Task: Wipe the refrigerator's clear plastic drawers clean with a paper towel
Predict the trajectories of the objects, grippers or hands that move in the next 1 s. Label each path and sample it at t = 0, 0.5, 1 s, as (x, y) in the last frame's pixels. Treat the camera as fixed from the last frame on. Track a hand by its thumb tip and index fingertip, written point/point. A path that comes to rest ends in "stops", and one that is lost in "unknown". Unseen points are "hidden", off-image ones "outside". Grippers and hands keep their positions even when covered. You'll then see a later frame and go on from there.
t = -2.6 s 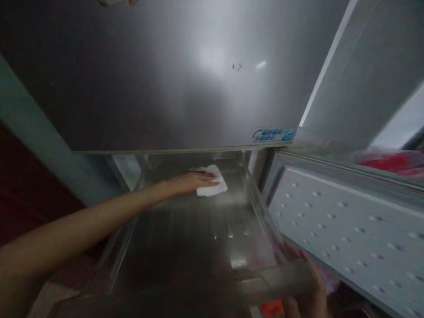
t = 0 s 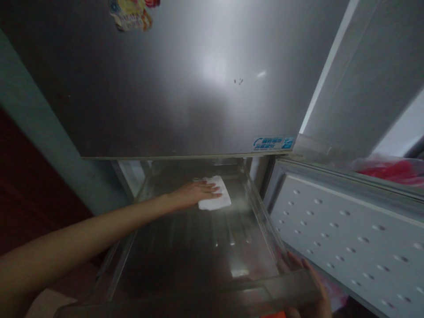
white paper towel: (214, 193) (214, 243) (215, 176)
left hand: (207, 196)/(221, 197) (209, 246)/(225, 252) (208, 179)/(221, 179)

